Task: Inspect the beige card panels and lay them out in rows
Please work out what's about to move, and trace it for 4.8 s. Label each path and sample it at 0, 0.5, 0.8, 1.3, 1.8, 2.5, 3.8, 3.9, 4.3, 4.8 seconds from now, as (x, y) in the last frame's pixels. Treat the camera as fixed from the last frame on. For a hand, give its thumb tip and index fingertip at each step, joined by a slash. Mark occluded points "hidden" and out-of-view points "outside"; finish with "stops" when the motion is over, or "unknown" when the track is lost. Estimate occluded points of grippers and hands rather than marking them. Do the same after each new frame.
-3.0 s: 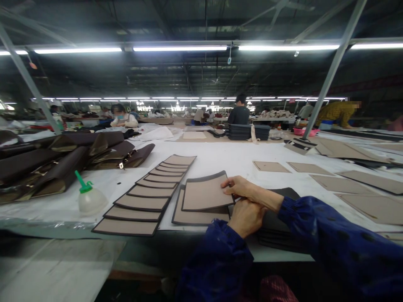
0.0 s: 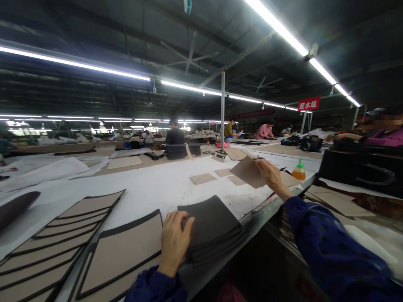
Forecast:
beige card panel: (248, 172) (215, 202) (213, 206) (194, 200) (204, 210) (207, 218) (207, 222) (207, 221) (209, 221) (207, 218)
left hand: (191, 217)/(189, 218) (188, 215)/(189, 224) (187, 216)/(188, 225) (175, 214)/(176, 224) (182, 218)/(180, 230) (185, 224)/(183, 233) (186, 231)/(200, 220) (188, 230)/(204, 228) (193, 225)/(204, 229) (192, 226)/(205, 230)
right hand: (258, 164)/(254, 164) (204, 183)/(204, 187) (200, 185)/(201, 190) (221, 172)/(216, 174) (231, 206)/(228, 205) (232, 215)/(231, 211) (231, 221)/(225, 203) (227, 216)/(221, 197) (213, 195)/(213, 196) (216, 204)/(218, 209)

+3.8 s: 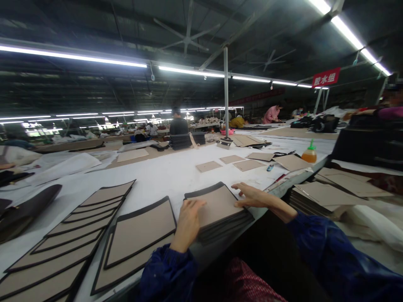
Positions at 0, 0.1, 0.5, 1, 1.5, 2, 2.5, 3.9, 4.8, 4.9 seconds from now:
beige card panel: (214, 206) (214, 205) (217, 205) (215, 202) (204, 179) (196, 185) stops
dark backing panel: (214, 206) (214, 206) (214, 206) (214, 200) (204, 176) (196, 182) stops
left hand: (194, 214)/(207, 204) (196, 213)/(212, 211) (201, 209)/(211, 212) (199, 210)/(212, 213) (195, 199)/(192, 196) (185, 195)/(191, 197) stops
right hand: (237, 204)/(232, 188) (233, 200)/(227, 183) (219, 181)/(219, 182) (222, 189)/(224, 193) (220, 179)/(216, 172) (211, 185)/(210, 177) (216, 175)/(223, 156) (220, 169)/(224, 173) (220, 167)/(223, 165) (221, 168)/(218, 176)

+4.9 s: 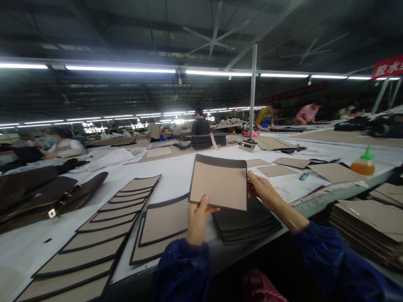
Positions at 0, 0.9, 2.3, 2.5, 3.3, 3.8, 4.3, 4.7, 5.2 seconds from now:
beige card panel: (219, 185) (218, 184) (221, 188) (223, 189) (226, 192) (224, 191) (207, 181) (213, 178) (220, 177)
dark backing panel: (219, 183) (218, 182) (220, 185) (223, 187) (226, 190) (224, 188) (206, 178) (213, 176) (219, 174)
left hand: (208, 195)/(211, 194) (198, 190)/(212, 196) (211, 197)/(214, 198) (213, 197)/(215, 194) (215, 199)/(219, 196) (216, 199)/(218, 199) (204, 194)/(204, 192) (183, 192)/(205, 184) (209, 193)/(220, 214)
right hand: (246, 170)/(242, 179) (237, 194)/(233, 188) (222, 164)/(217, 162) (212, 164)/(209, 164) (207, 165)/(210, 168) (203, 164)/(201, 164) (231, 183)/(229, 189) (238, 184)/(241, 185) (247, 184)/(248, 185)

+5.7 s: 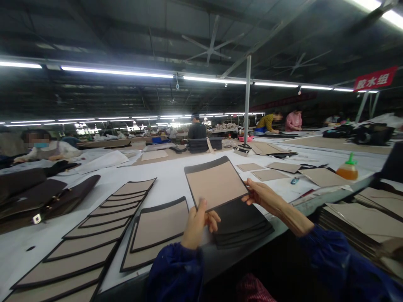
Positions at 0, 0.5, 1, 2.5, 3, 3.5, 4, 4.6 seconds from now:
beige card panel: (217, 185) (206, 175) (168, 207) (162, 216) stops
dark backing panel: (216, 183) (206, 173) (168, 206) (162, 214) stops
beige card panel: (251, 167) (251, 167) (251, 167) (251, 167) (251, 167) (228, 163) (226, 169) (233, 174)
left hand: (206, 198)/(216, 220) (207, 200)/(213, 203) (219, 215)/(220, 212) (220, 217)/(221, 206) (218, 219)/(220, 209) (216, 218)/(216, 209) (216, 218)/(218, 209) (217, 213)/(218, 201)
right hand: (242, 181)/(240, 187) (221, 182)/(219, 177) (183, 206)/(180, 202) (252, 191)/(255, 190) (226, 182)/(225, 176) (213, 179)/(222, 173) (225, 185)/(228, 180) (232, 190)/(234, 187)

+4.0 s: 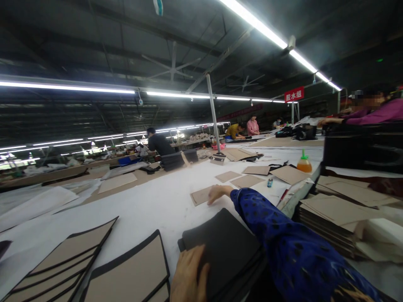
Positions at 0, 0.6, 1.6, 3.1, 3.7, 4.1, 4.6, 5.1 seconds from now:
beige card panel: (204, 195) (208, 200) (196, 229) (225, 250) (225, 253) stops
left hand: (202, 261)/(204, 245) (202, 256)/(201, 236) (169, 251)/(174, 263) (196, 260)/(194, 278) (198, 263)/(195, 278) (198, 264)/(194, 280) (199, 265)/(195, 281) (198, 267)/(193, 277)
right hand: (207, 204)/(209, 196) (216, 209)/(218, 204) (218, 186)/(214, 186) (251, 239)/(251, 230) (253, 241)/(248, 238) (253, 242)/(248, 244) (254, 243)/(248, 245) (255, 244)/(248, 239)

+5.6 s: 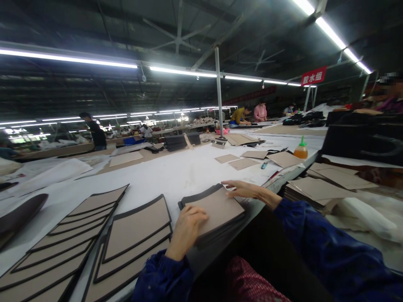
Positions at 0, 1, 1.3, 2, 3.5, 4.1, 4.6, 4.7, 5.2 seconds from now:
beige card panel: (214, 209) (213, 207) (212, 206) (192, 186) (182, 190) (185, 190) (182, 190) (181, 191) (176, 189)
dark backing panel: (213, 207) (211, 205) (208, 206) (183, 186) (171, 191) (174, 191) (172, 191) (171, 192) (163, 192)
left hand: (197, 216)/(210, 220) (197, 217)/(211, 220) (195, 214)/(207, 214) (181, 199)/(184, 206) (175, 200)/(176, 209) (178, 201)/(179, 208) (174, 199)/(176, 204) (174, 199)/(176, 205) (170, 199)/(173, 205)
right hand: (227, 195)/(221, 183) (212, 175)/(213, 179) (223, 195)/(220, 195) (205, 182)/(204, 174) (203, 170)/(212, 176) (206, 172)/(213, 178) (203, 174)/(211, 179) (202, 173)/(210, 179) (196, 189)/(200, 199)

